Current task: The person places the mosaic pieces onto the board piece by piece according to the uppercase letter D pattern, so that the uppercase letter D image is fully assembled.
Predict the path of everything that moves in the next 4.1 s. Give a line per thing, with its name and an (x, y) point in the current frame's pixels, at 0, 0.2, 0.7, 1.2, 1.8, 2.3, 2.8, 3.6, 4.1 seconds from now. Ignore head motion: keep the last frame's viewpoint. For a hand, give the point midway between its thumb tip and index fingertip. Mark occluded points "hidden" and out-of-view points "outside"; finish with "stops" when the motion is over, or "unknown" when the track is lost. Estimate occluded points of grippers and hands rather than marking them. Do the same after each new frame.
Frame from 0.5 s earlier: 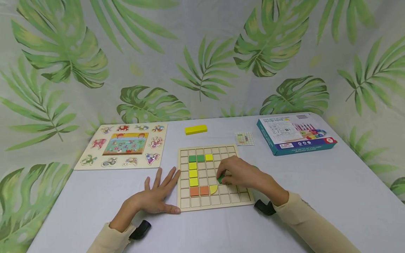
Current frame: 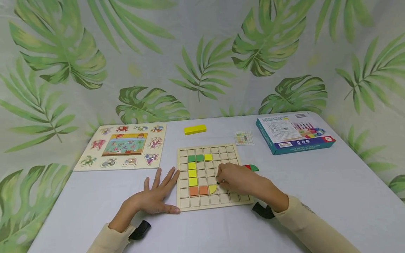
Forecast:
right hand: (223, 185) (223, 184) (224, 183) (223, 183) (238, 170) (246, 168) stops

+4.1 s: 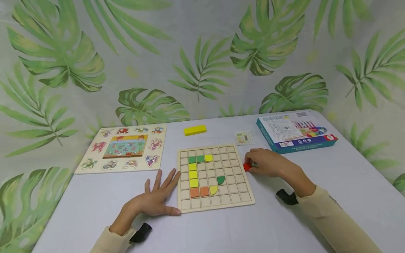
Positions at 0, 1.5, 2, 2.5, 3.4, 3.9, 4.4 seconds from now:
red square mosaic piece: (247, 167) (219, 173) stops
right hand: (250, 168) (223, 174) (224, 175) (228, 174) (238, 170) (253, 170) (252, 165)

